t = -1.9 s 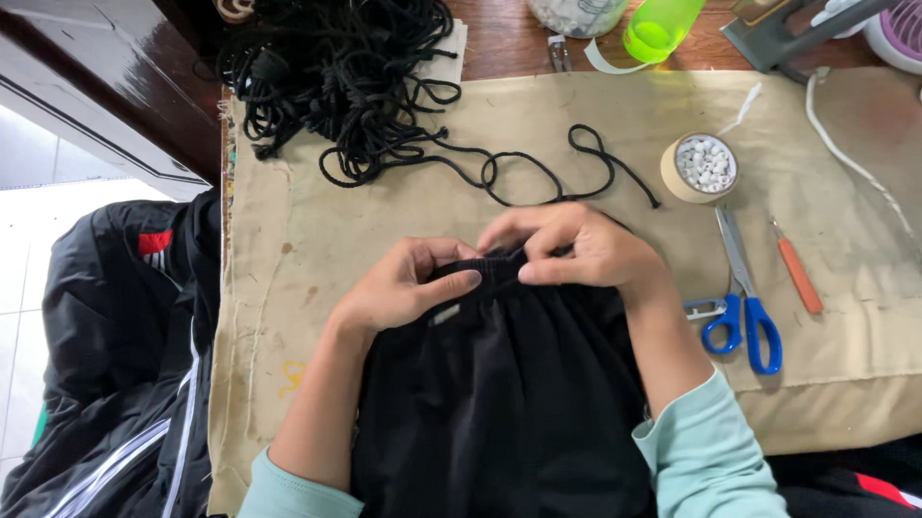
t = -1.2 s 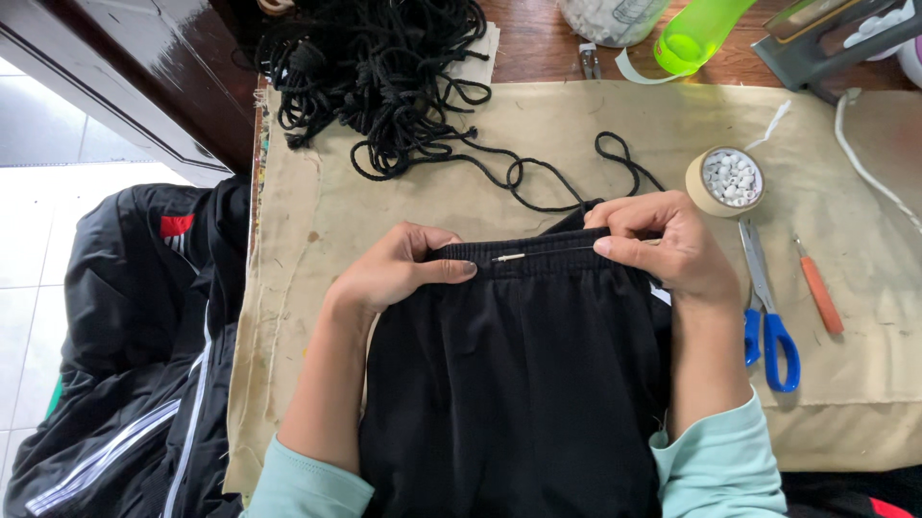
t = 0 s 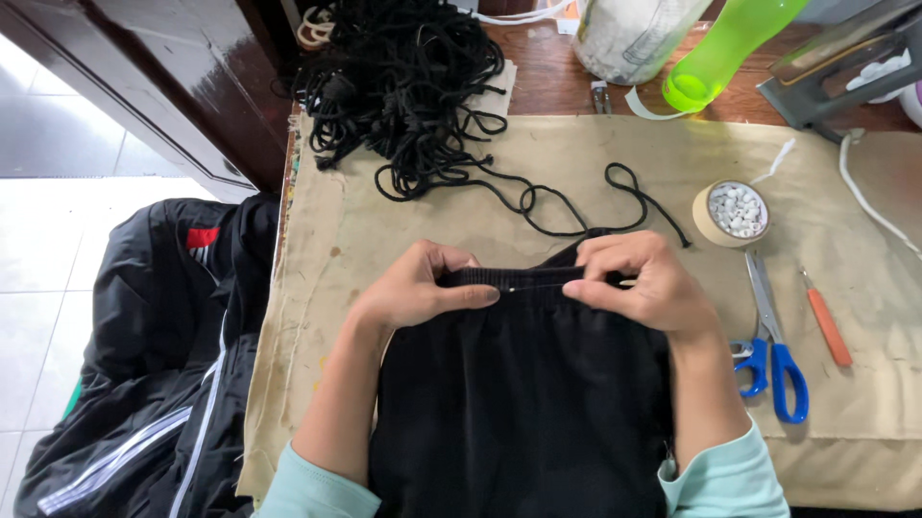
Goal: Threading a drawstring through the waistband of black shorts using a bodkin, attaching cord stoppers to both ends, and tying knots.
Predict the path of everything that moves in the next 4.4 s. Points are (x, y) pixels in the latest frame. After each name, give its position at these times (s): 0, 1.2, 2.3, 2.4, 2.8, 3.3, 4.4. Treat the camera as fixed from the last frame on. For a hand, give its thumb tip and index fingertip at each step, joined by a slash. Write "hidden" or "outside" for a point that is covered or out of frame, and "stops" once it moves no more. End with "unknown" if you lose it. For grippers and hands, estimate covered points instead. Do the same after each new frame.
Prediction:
left hand: (495, 296)/(484, 296) (480, 306)/(471, 311) (470, 313)/(464, 314) (472, 310)/(464, 309) (507, 313)/(496, 314) (471, 318)/(460, 322) (520, 329)/(518, 328)
right hand: (564, 286)/(594, 308) (553, 289)/(580, 286) (557, 288)/(568, 290) (552, 287)/(566, 296) (531, 313)/(532, 310) (562, 284)/(594, 304) (524, 327)/(523, 308)

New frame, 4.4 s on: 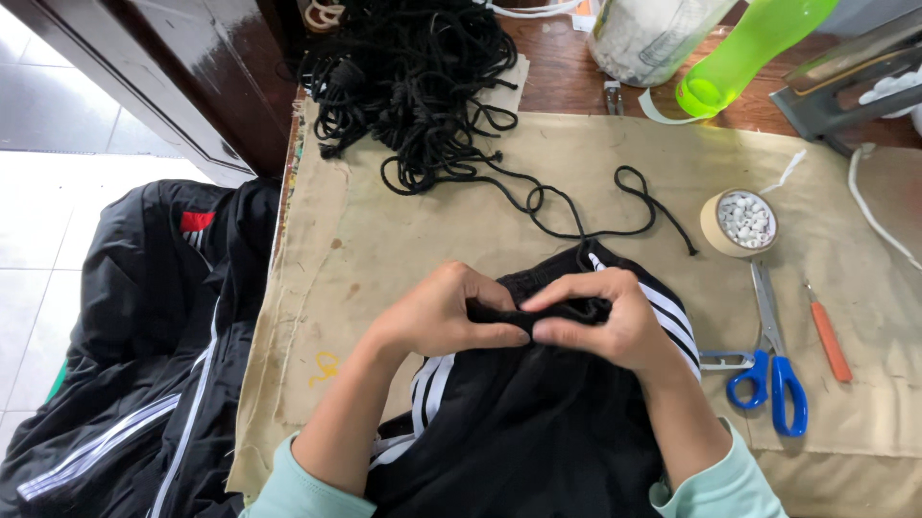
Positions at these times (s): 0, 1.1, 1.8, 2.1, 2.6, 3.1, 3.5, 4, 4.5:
black shorts with white stripes: (521, 400) (518, 450) outside outside outside outside outside outside outside
black drawstring: (631, 232) (618, 240) (597, 268) (599, 273) (591, 271) (620, 275) (638, 284) (689, 293) (636, 288)
left hand: (526, 332)/(523, 331) (478, 368)/(490, 353) outside outside outside (418, 464)/(418, 490) outside outside outside
right hand: (531, 331)/(530, 311) (584, 357)/(593, 343) outside outside/(608, 495) outside outside/(703, 451) (894, 496)/(821, 466) outside outside

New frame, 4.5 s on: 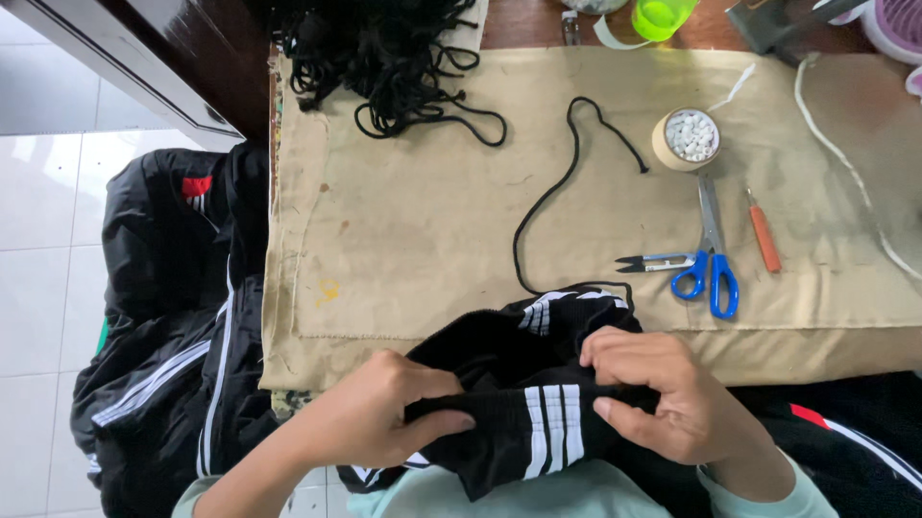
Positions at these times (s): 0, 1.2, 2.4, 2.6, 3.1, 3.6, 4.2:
black shorts with white stripes: (511, 396) (522, 396) (521, 389) (511, 397) (549, 411) (507, 382) (517, 380)
black drawstring: (555, 187) (549, 193) (554, 187) (559, 192) (581, 206) (629, 172) (597, 182)
left hand: (469, 420)/(449, 422) (483, 409)/(452, 410) (483, 383)/(462, 402) (430, 388)/(418, 412) (296, 461)/(291, 439) (456, 438)/(426, 429) (476, 388)/(466, 381)
right hand: (594, 398)/(623, 408) (569, 406)/(585, 405) (538, 419)/(535, 358) (647, 478)/(596, 410) (901, 295)/(880, 297) (689, 461)/(587, 359) (592, 394)/(606, 387)

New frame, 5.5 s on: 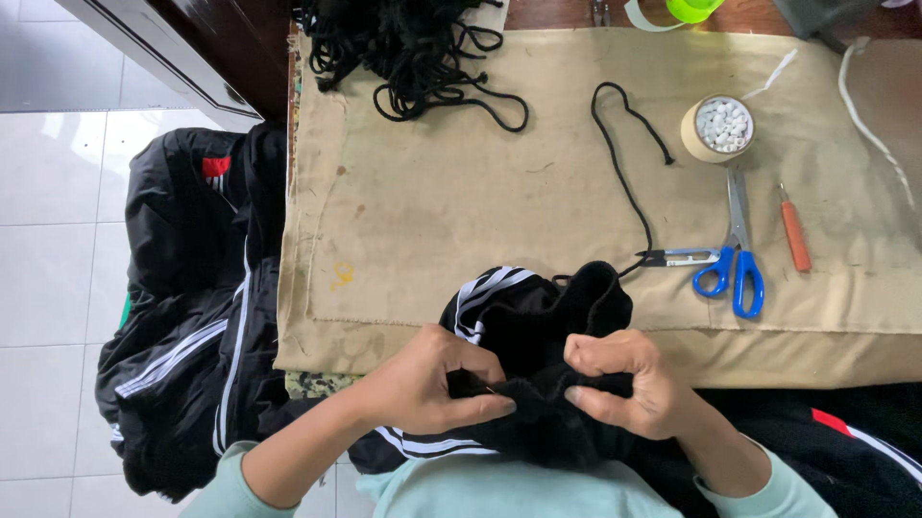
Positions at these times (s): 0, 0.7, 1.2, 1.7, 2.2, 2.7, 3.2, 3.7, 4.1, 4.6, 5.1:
black shorts with white stripes: (533, 374) (531, 375) (522, 375) (531, 376) (545, 375) (546, 377) (549, 381) (551, 377) (550, 399) (553, 388) (544, 384)
black drawstring: (618, 170) (621, 172) (614, 171) (605, 176) (611, 166) (612, 168) (616, 179) (621, 178) (622, 179) (626, 184) (624, 190)
left hand: (510, 402)/(482, 402) (452, 335)/(466, 363) unknown
right hand: (567, 390)/(610, 387) (569, 382)/(571, 371) (587, 367)/(590, 360) (593, 395)/(582, 378) (607, 410)/(648, 414) (607, 415)/(669, 432) (632, 395)/(685, 418) (619, 411)/(668, 436) (646, 446)/(697, 458) (622, 442)/(675, 470) (555, 446)/(566, 420)

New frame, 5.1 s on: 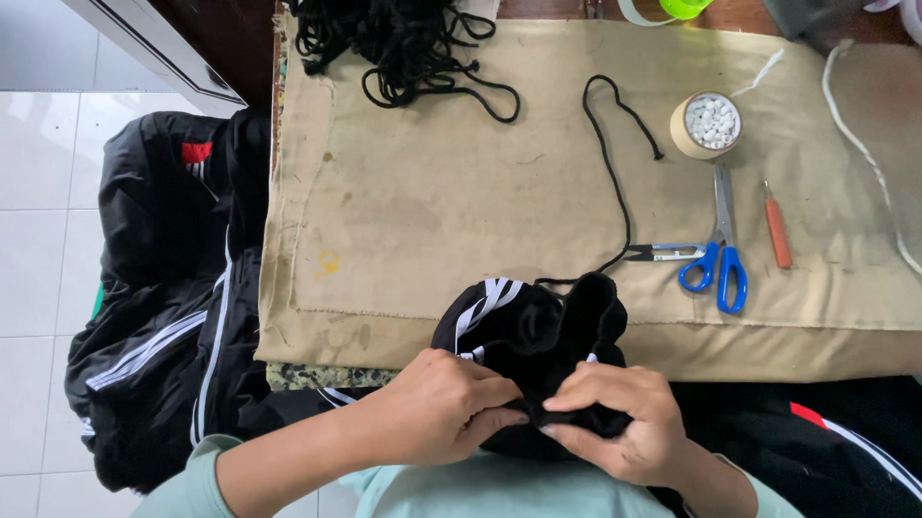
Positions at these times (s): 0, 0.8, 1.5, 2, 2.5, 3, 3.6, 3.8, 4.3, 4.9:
black shorts with white stripes: (530, 371) (514, 374) (549, 418) (533, 368) (533, 364) (536, 362) (538, 364) (536, 365) (545, 361) (537, 364)
black drawstring: (614, 176) (616, 166) (546, 215) (581, 187) (568, 184) (562, 186) (564, 186) (563, 186) (562, 185) (551, 186)
left hand: (517, 411)/(504, 409) (470, 341)/(451, 358) outside/(276, 485) (509, 415)/(486, 403) (487, 409)/(471, 411) (488, 412)/(474, 410) (489, 413)/(474, 400) (480, 409)/(467, 404) (515, 426)/(509, 397) (518, 390)/(476, 390)
right hand: (540, 433)/(551, 407) (590, 396)/(564, 322) outside/(899, 308) (634, 486)/(595, 397) (590, 424)/(627, 399) (565, 407)/(602, 410) (581, 408)/(603, 414) (577, 414)/(604, 419) (552, 427)/(562, 420) (567, 398)/(589, 398)

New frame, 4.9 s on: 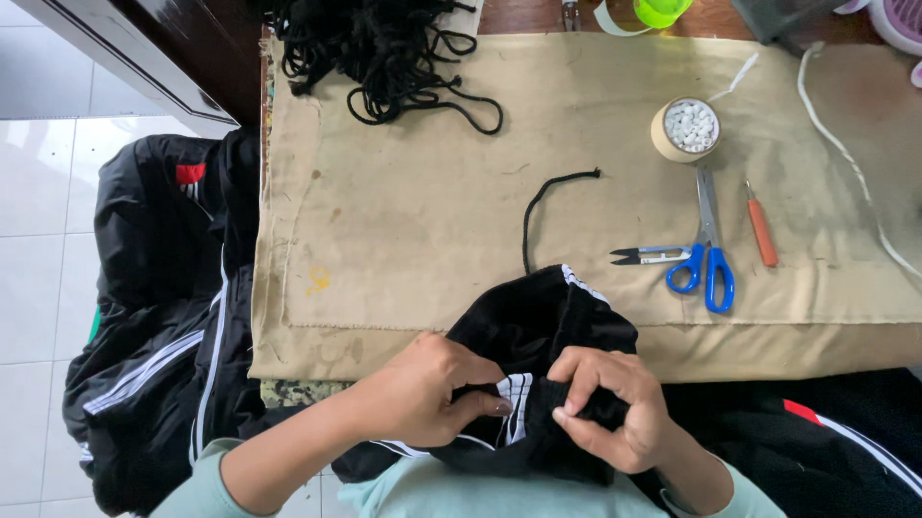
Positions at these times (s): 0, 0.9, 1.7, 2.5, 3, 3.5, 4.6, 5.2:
black shorts with white stripes: (526, 377) (510, 394) (470, 392) (504, 382) (492, 378) (499, 376) (500, 397) (501, 397)
black drawstring: (533, 203) (543, 209) (444, 287) (411, 287) (409, 285) (409, 298) (412, 283) (408, 287)
left hand: (508, 403)/(467, 405) (378, 387)/(381, 394) (343, 459)/(329, 438) (482, 390)/(460, 394) (485, 394)/(472, 393) (492, 405)/(474, 399) (463, 355)/(470, 382) (503, 379)/(479, 390)
right hand: (557, 410)/(578, 409) (727, 451)/(662, 356) (651, 321)/(599, 282) (586, 387)/(634, 393) (566, 387)/(609, 392) (551, 390)/(553, 389) (562, 362)/(565, 357) (552, 364)/(562, 365)

